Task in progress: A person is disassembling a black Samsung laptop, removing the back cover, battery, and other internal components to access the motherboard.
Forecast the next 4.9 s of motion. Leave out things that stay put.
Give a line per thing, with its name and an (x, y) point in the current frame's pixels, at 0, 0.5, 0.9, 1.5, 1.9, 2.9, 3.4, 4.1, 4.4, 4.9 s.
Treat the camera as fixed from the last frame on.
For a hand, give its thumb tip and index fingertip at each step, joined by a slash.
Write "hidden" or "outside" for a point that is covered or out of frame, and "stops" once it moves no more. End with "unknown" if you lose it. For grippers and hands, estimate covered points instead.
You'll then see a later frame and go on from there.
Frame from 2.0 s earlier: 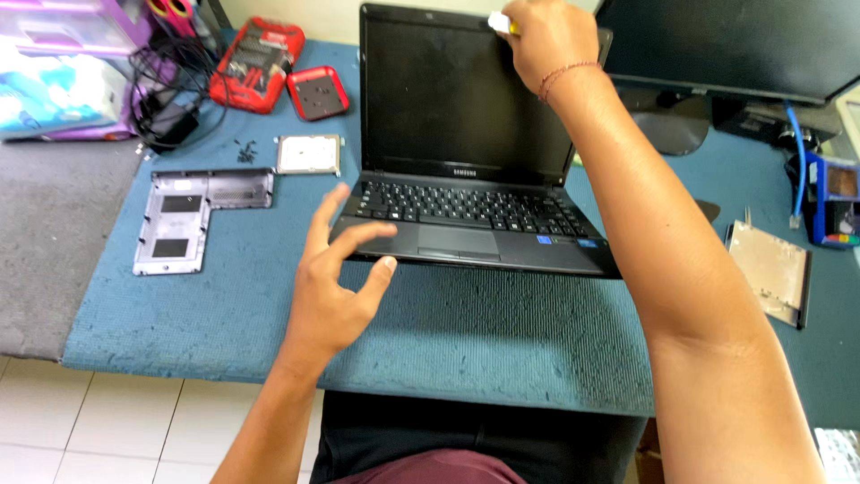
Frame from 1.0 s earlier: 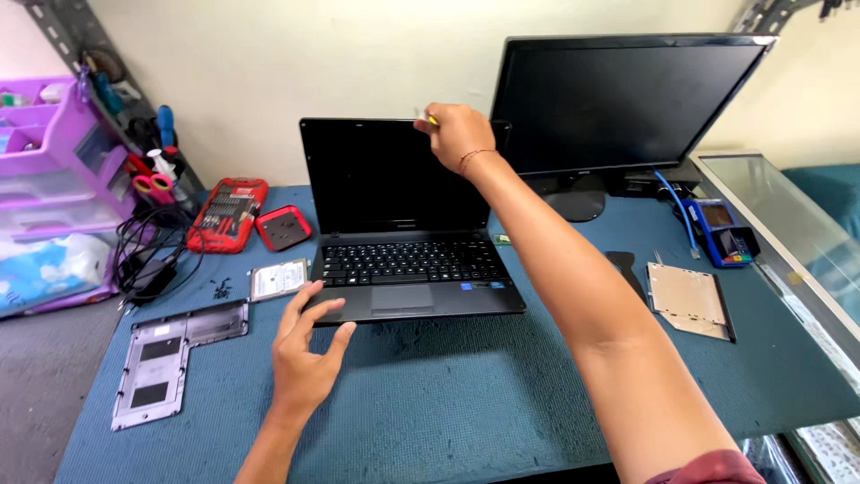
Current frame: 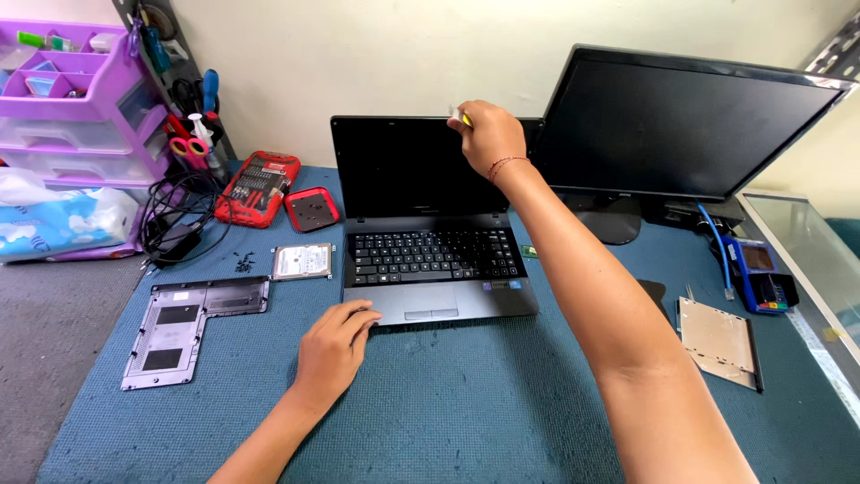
black Samsung laptop: (430, 222) (433, 218) (427, 218) (427, 217) (432, 217) (449, 211) (446, 210) (446, 212) (448, 211) (437, 212)
flat metal pry tool with white and yellow label: (465, 118) (460, 110) (462, 96) (455, 100) (504, 141) (566, 295) (563, 292) (565, 288) (562, 292) (569, 285)
left hand: (370, 324)/(378, 318) (351, 324)/(380, 305) (336, 322)/(364, 308) (346, 329)/(365, 310) (369, 326)/(371, 308) (520, 325)/(535, 307) (523, 321)/(533, 303) (522, 315)/(527, 283) (404, 292)/(385, 258) (386, 289)/(364, 269)
right hand: (451, 121)/(458, 120) (451, 109)/(464, 123) (445, 107)/(470, 101) (448, 102)/(468, 110) (492, 134)/(484, 130) (556, 297)/(553, 298) (549, 305)/(559, 301) (537, 303)/(552, 285) (534, 296)/(548, 285) (543, 292)/(558, 280)

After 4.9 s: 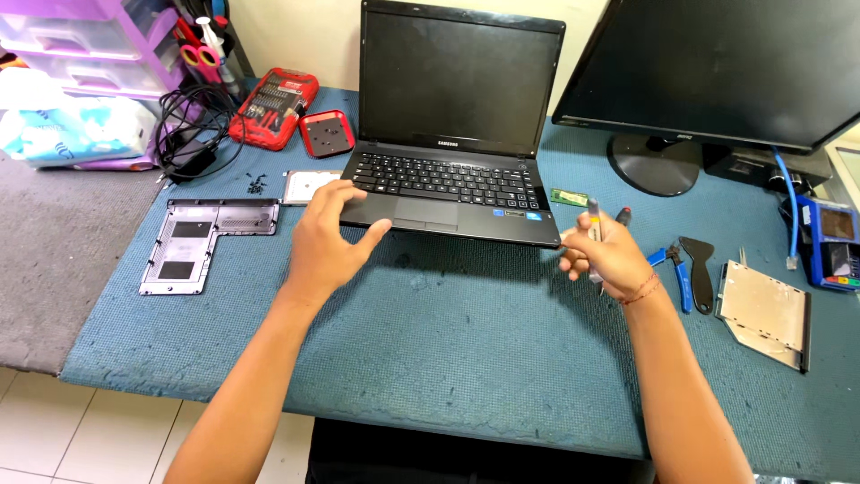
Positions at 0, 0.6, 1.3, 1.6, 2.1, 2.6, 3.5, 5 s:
black Samsung laptop: (450, 141) (440, 151) (444, 143) (444, 141) (435, 144) (427, 143) stops
flat metal pry tool with white and yellow label: (594, 235) (549, 254) (581, 238) (589, 230) (514, 240) (454, 213) (456, 209) (524, 119)
left hand: (386, 222)/(363, 198) (386, 244)/(359, 201) (393, 226)/(386, 218) (390, 211)/(382, 207) (374, 213)/(388, 206) (370, 208)/(387, 204) stops
right hand: (563, 241)/(582, 229) (514, 275)/(546, 256) (536, 241)/(571, 245) (540, 232)/(575, 230) (492, 245)/(514, 242) (461, 216)/(461, 213) (461, 212)/(467, 216) (495, 118)/(520, 116)

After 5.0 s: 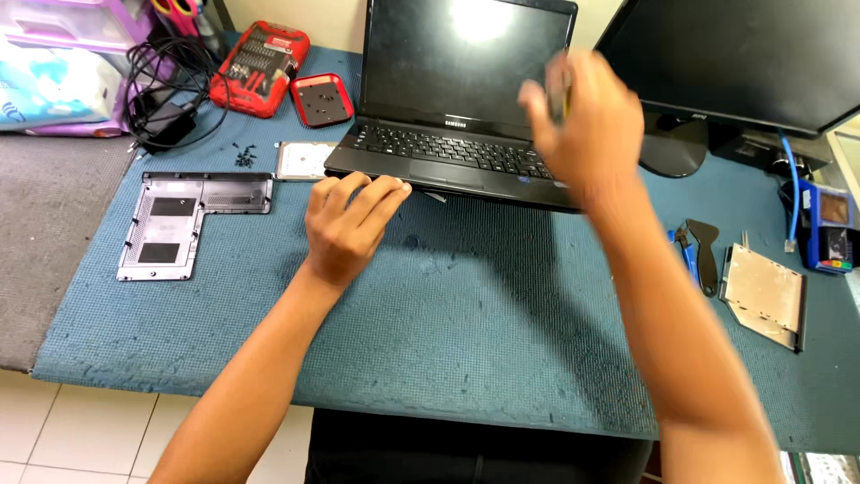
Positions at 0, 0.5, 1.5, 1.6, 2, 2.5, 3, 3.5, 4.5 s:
black Samsung laptop: (460, 118) (460, 111) (466, 108) (468, 113) (476, 103) (478, 117) (481, 98) (483, 85) (484, 240)
flat metal pry tool with white and yellow label: (560, 91) (506, 5) outside outside (535, 36) (545, 86) (611, 146) (630, 126) (602, 218)
left hand: (392, 189)/(405, 187) (409, 190)/(416, 187) (403, 196)/(414, 190) (404, 194)/(416, 189) (411, 123)/(420, 121) (412, 77)/(426, 74) (366, 78)/(328, 33) (353, 52)/(342, 28) (402, 178)/(394, 174)
right hand: (527, 89)/(557, 88) (520, 10)/(509, 3) outside (533, 4)/outside (528, 51)/(534, 48) (533, 99)/(536, 82) (593, 127)/(605, 109) (619, 103)/(612, 128) (584, 205)/(583, 208)

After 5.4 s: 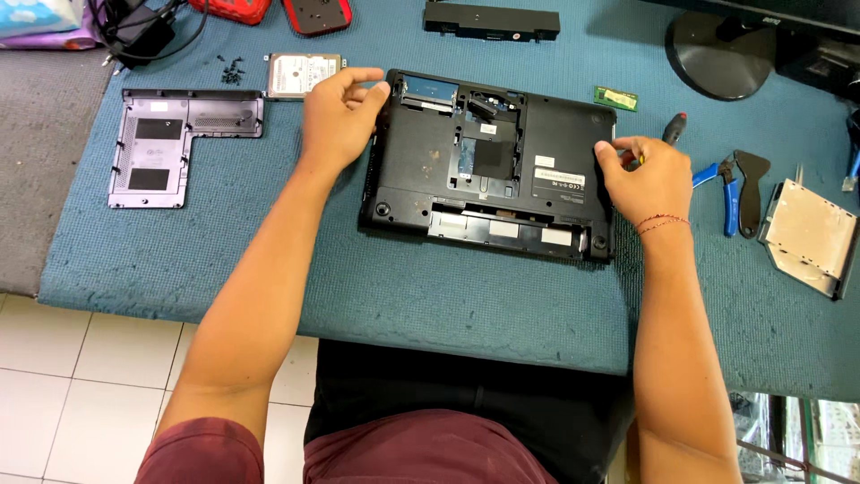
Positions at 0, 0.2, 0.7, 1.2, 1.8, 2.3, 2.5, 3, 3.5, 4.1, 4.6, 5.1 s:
flat metal pry tool with white and yellow label: (634, 160) (643, 158) (654, 156) (653, 153) (650, 195) (648, 192) (640, 205) (653, 190) (645, 224) (640, 223) (628, 218) (622, 215)
left hand: (383, 87)/(385, 78) (385, 89)/(389, 81) (398, 87)/(386, 64) (493, 78)/(481, 50) (596, 77)/(556, 99) (594, 79)/(556, 99) (596, 80)/(558, 97) (609, 97)/(565, 103) (636, 146)/(560, 98) (618, 148)/(567, 99) (612, 138)/(564, 99) (617, 135)/(569, 101)
right hand: (603, 145)/(608, 151) (613, 142)/(614, 140) (619, 144)/(615, 138) (615, 143)/(614, 138) (664, 121)/(627, 131) (651, 137)/(627, 134) (627, 149)/(627, 131) (651, 190)/(639, 178) (642, 219)/(634, 214) (635, 217)/(625, 217) (630, 216)/(621, 222) (620, 211)/(620, 228)

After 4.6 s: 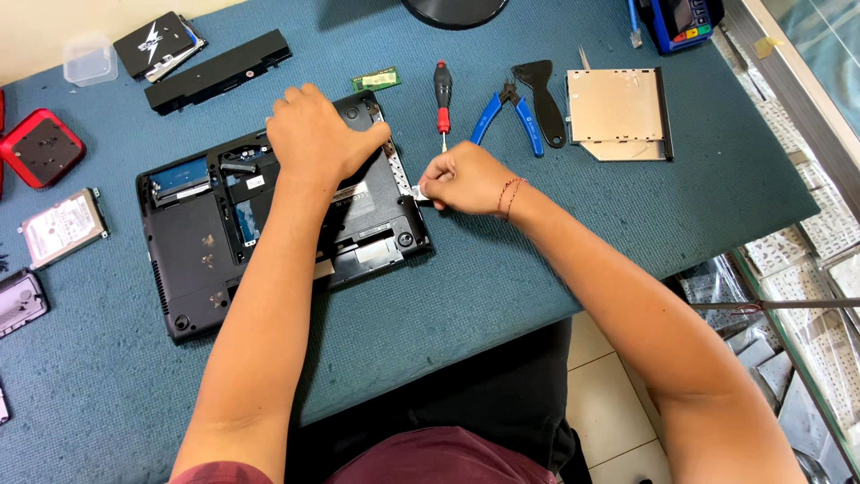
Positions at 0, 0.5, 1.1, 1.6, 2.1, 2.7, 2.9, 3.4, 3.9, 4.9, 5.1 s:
black Samsung laptop: (285, 215) (284, 215) (284, 214) (284, 215) (284, 214) (287, 216) (280, 206) (269, 192) (258, 197) stops
flat metal pry tool with white and yellow label: (426, 192) (417, 193) (450, 224) (445, 225) (437, 233) (403, 313) (397, 299) (392, 254) (398, 207) (371, 206) (364, 213)
left hand: (380, 122)/(315, 110) (380, 117)/(321, 109) (377, 114)/(320, 109) (377, 115)/(322, 113) (374, 109)/(323, 111) (375, 111)/(333, 115) (363, 101)/(323, 109) (338, 78)/(288, 97) (288, 60)/(249, 88) (285, 55)/(244, 80) (285, 55)/(245, 79)
right hand: (425, 190)/(423, 199) (415, 191)/(422, 207) (439, 221)/(440, 233) (434, 223)/(446, 239) (442, 226)/(442, 246) (406, 278)/(415, 286) (401, 267)/(410, 273) (395, 225)/(402, 232) (389, 180)/(388, 185) (367, 196)/(363, 202) (365, 206)/(360, 215)

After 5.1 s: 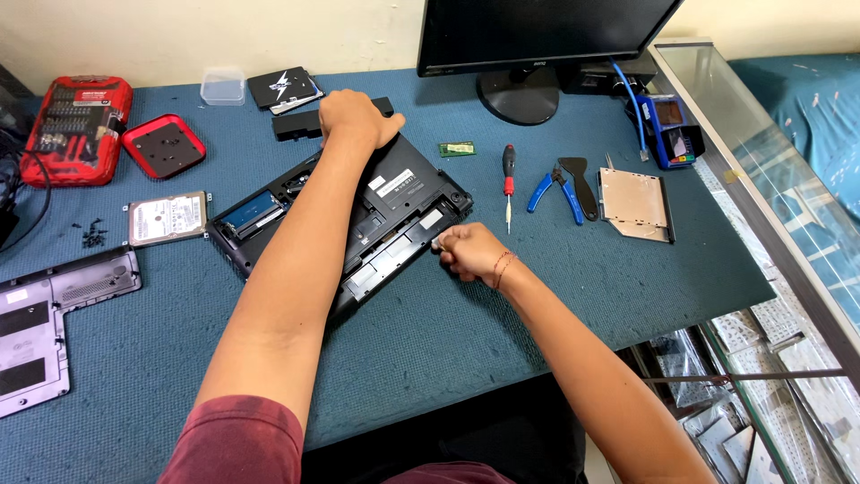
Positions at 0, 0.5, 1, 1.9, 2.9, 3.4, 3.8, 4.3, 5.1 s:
flat metal pry tool with white and yellow label: (439, 246) (410, 270) (410, 279) (385, 307) (380, 301) (396, 311) (415, 293) (375, 296) (377, 296)
left hand: (398, 116)/(357, 127) (398, 114)/(352, 136) (400, 119)/(357, 136) (396, 120)/(359, 146) (400, 118)/(361, 145) (354, 252)/(345, 201) (317, 343)/(339, 285) (347, 338)/(368, 278) (346, 325)/(367, 278)
right hand: (441, 241)/(436, 247) (410, 266)/(413, 288) (407, 270)/(400, 278) (380, 290)/(373, 300) (377, 292)/(370, 303) (378, 289)/(369, 297) (398, 278)/(390, 285) (377, 291)/(374, 304) (376, 295)/(370, 306)

